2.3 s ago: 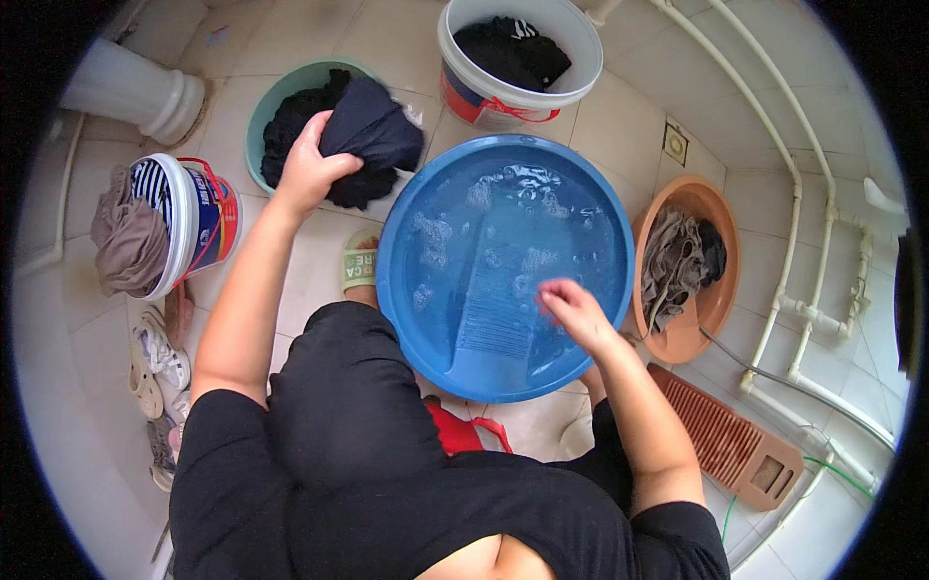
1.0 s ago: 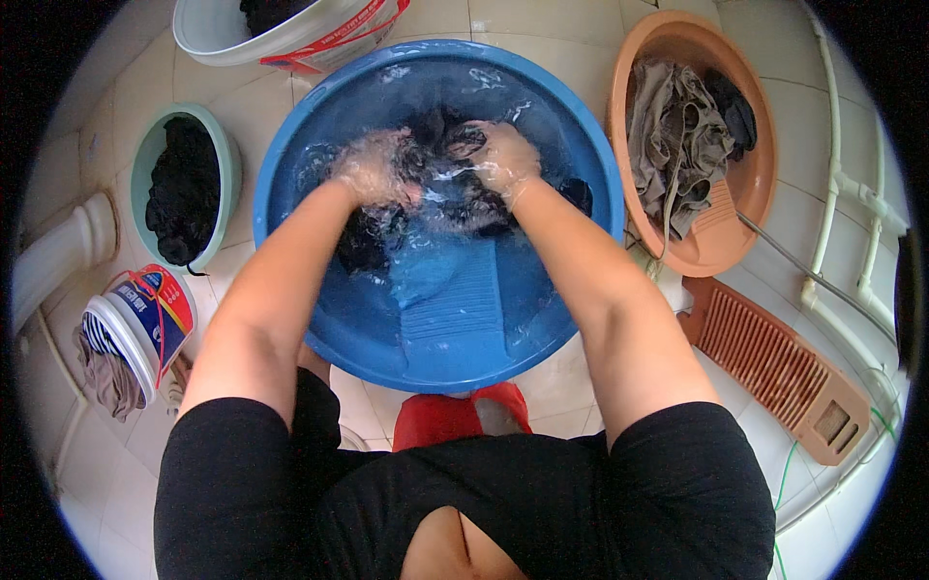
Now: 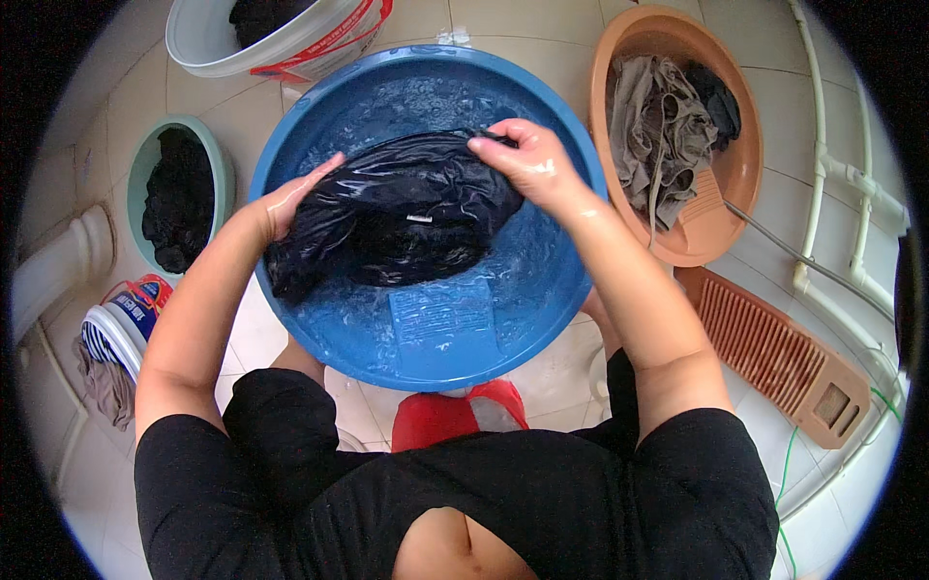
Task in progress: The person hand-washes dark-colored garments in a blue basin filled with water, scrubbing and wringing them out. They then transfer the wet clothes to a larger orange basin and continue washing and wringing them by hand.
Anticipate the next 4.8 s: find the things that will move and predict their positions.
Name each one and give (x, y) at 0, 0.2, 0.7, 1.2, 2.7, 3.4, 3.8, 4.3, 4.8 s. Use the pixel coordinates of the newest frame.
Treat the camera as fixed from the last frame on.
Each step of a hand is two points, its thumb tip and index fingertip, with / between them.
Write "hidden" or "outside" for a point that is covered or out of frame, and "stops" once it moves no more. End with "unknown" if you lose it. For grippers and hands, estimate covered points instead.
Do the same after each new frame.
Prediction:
dark navy garment: (395, 210) (402, 210) (417, 195) (416, 286) (419, 205) (410, 199) (420, 260) (436, 292) (427, 268)
left hand: (337, 155)/(359, 187) (379, 214)/(360, 165) (410, 176)/(391, 145) (436, 304)/(432, 265) (377, 176)/(367, 161) (334, 174)/(377, 174) (407, 251)/(417, 216) (438, 339)/(444, 310) (414, 224)/(395, 218)
right hand: (473, 147)/(480, 145) (453, 190)/(462, 146) (443, 183)/(460, 156) (448, 316)/(452, 289) (468, 157)/(485, 153) (435, 258)/(421, 236) (460, 225)/(446, 183) (461, 342)/(468, 319) (443, 269)/(451, 229)

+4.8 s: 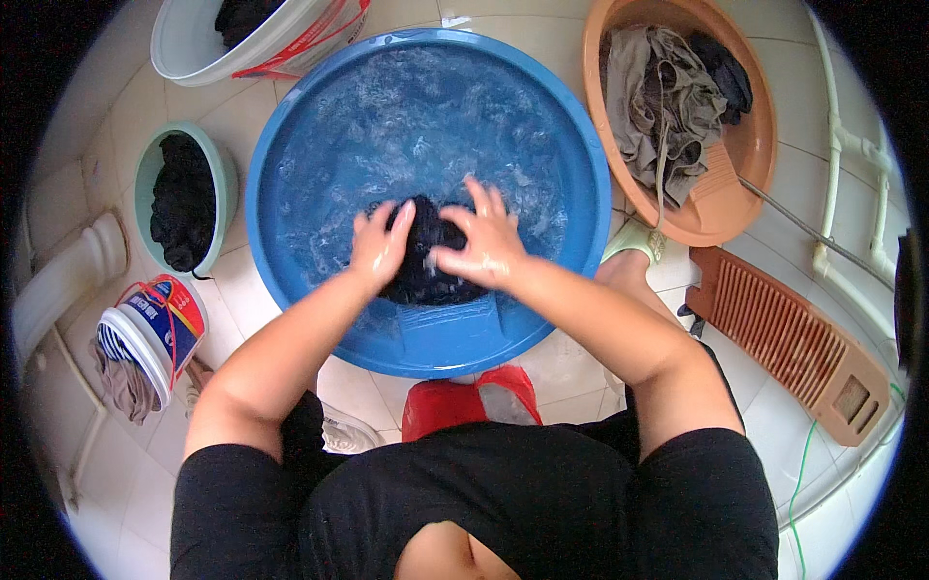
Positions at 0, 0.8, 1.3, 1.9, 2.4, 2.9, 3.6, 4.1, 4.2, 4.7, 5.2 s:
dark navy garment: (425, 254) (437, 277) (438, 253) (443, 278) (439, 225) (420, 166) (442, 162) (427, 138) (424, 132) (473, 114) (495, 126)
left hand: (409, 210)/(393, 206) (437, 294)/(421, 282) (432, 251)/(408, 219) (437, 315)/(431, 285) (401, 187)/(397, 185) (400, 203)/(371, 142) (393, 266)/(361, 171) (266, 349)/(273, 257) (200, 410)/(205, 311) (336, 543)/(404, 518) (323, 336)/(439, 294)
right hand: (441, 255)/(448, 214) (445, 315)/(453, 288) (435, 253)/(462, 208) (441, 318)/(451, 291) (435, 177)/(444, 193) (474, 181)/(465, 141) (468, 264)/(487, 246) outside outside (801, 425)/(578, 358) (673, 576)/(548, 579)

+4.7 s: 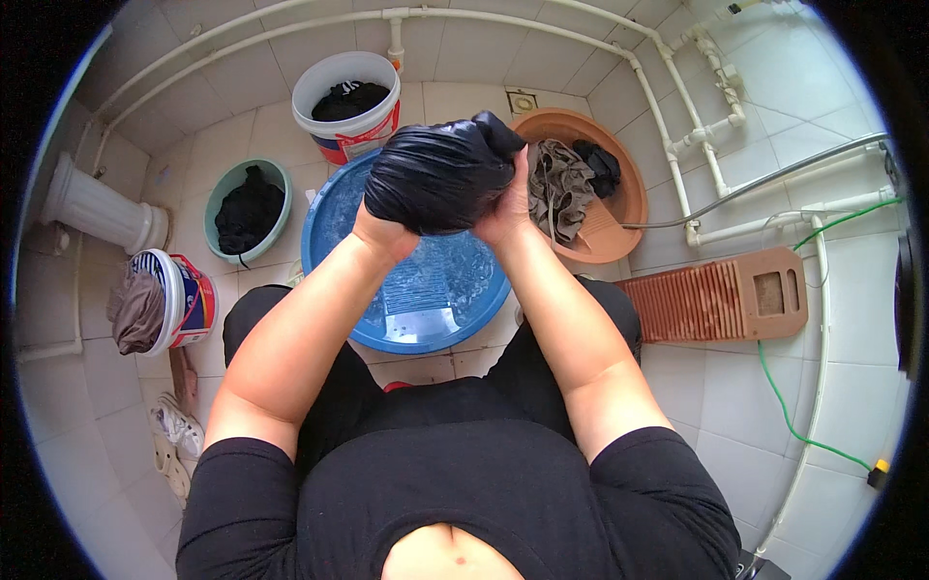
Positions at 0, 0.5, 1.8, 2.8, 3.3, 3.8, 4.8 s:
dark navy garment: (443, 174) (454, 182) (517, 176) (553, 163) stops
black garment: hidden hidden hidden hidden hidden (225, 221) (264, 223)
black garment: (248, 212) (248, 212) (248, 212) (248, 212) (261, 232) (264, 214) (390, 179)
black garment: hidden hidden hidden hidden hidden (303, 267) (428, 270)
mint green plastic basin: (248, 209) (248, 209) (248, 209) (252, 210) (267, 228) stops
left hand: (403, 161)/(427, 148) (408, 150)/(434, 155) (426, 180)/(408, 177) (285, 248)/(272, 245) (277, 234)/(245, 232) (265, 228)/(253, 214) (271, 222)/(265, 225)
right hand: (531, 142)/(460, 138) (500, 156)/(458, 146) (589, 172)/(565, 158) (461, 241)/(460, 248) (425, 268)/(425, 276) (408, 245)/(409, 256) (473, 228)/(480, 215)

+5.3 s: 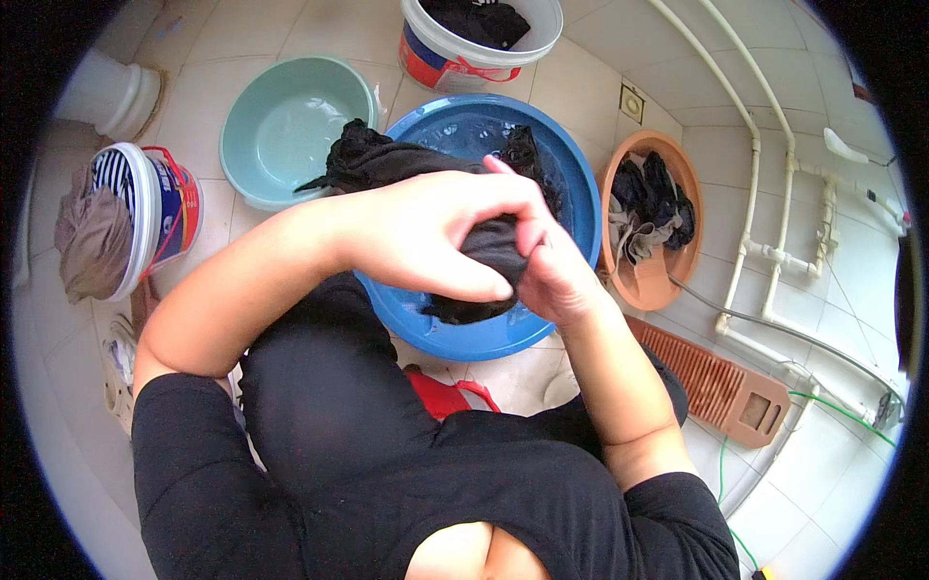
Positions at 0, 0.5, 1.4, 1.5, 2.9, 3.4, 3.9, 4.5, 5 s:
black garment: (443, 196) (480, 146) (427, 166) (429, 166) (416, 212) (487, 183) (603, 206) (619, 241) (595, 256)
left hand: (501, 298)/(515, 247) (400, 184)/(409, 145) (410, 239)/(423, 213) (407, 233)/(421, 201) (407, 258)/(415, 237) (412, 218)/(427, 159) (561, 206)/(566, 174) (628, 210)/(630, 199) (665, 246)/(664, 217)
right hand: (534, 252)/(490, 165) (601, 171)/(597, 140) (480, 178)/(496, 149) (476, 190)/(487, 157) (447, 223)/(439, 199) (545, 190)/(534, 171) (677, 264)/(662, 238) (693, 263)/(668, 239) (660, 253)/(598, 237)

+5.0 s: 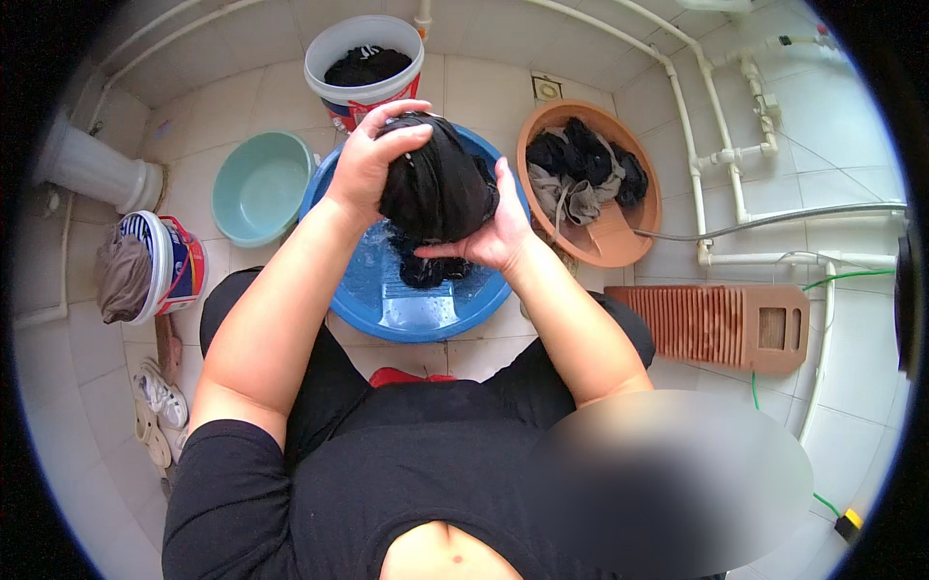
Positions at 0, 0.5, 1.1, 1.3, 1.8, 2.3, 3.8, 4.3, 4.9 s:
black garment: (438, 181) (454, 207) (502, 184) (592, 162) (567, 164) stops
black garment: (449, 210) (449, 210) (449, 210) (449, 210) (444, 191) (418, 140) (447, 208) (417, 133) (428, 166)
left hand: (422, 125)/(429, 112) (436, 153)/(448, 161) (440, 137)/(429, 152) (415, 107)/(412, 111) (348, 80)/(376, 98) (375, 96)/(390, 95) (358, 94)/(369, 97) (391, 118)/(395, 117) (364, 102)/(372, 101)
right hand: (499, 157)/(435, 166) (473, 177)/(459, 174) (564, 154)/(539, 155) (630, 163)/(617, 160) (432, 256)/(441, 215) (534, 105)/(518, 98) (445, 203)/(462, 193) (500, 60)/(502, 62) (453, 151)/(461, 135)

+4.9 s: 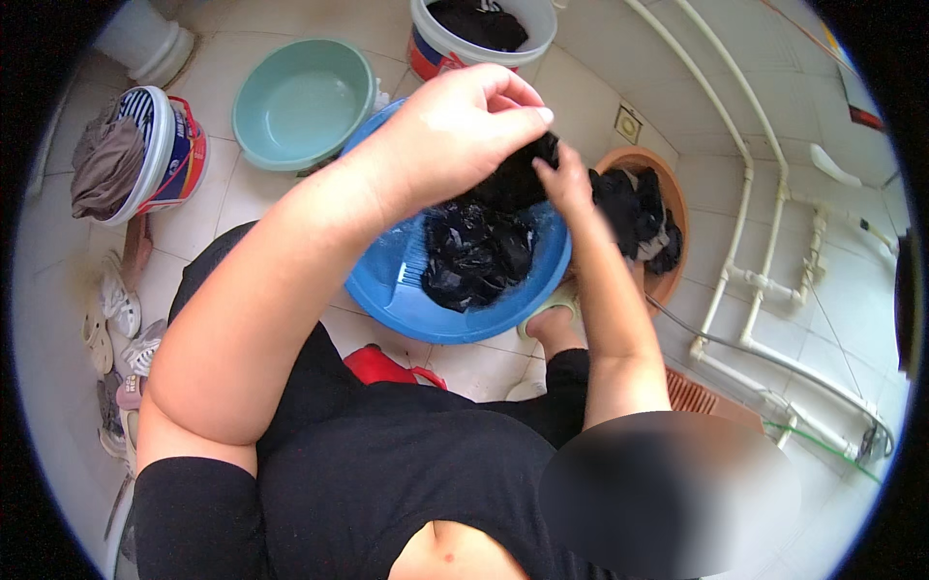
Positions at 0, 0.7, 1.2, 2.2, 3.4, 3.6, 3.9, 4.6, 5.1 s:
black garment: (515, 177) (513, 221) (692, 190) (535, 183) (507, 219) (489, 234) (471, 246) (627, 225) (627, 225)
left hand: (550, 121)/(544, 113) (547, 196)/(531, 166) (514, 217)/(525, 131) (548, 130)/(576, 148) (527, 190)/(556, 209) (529, 260)/(535, 257) (528, 265)/(530, 261) (570, 138)/(564, 136) (552, 124)/(553, 133)
right hand: (537, 164)/(551, 149) (526, 211)/(530, 195) (850, 303)/(847, 227) (643, 224)/(613, 192) (600, 274)/(605, 276) (557, 311)/(576, 313) (516, 331)/(538, 335) (647, 268)/(640, 259) (486, 249)/(511, 232)

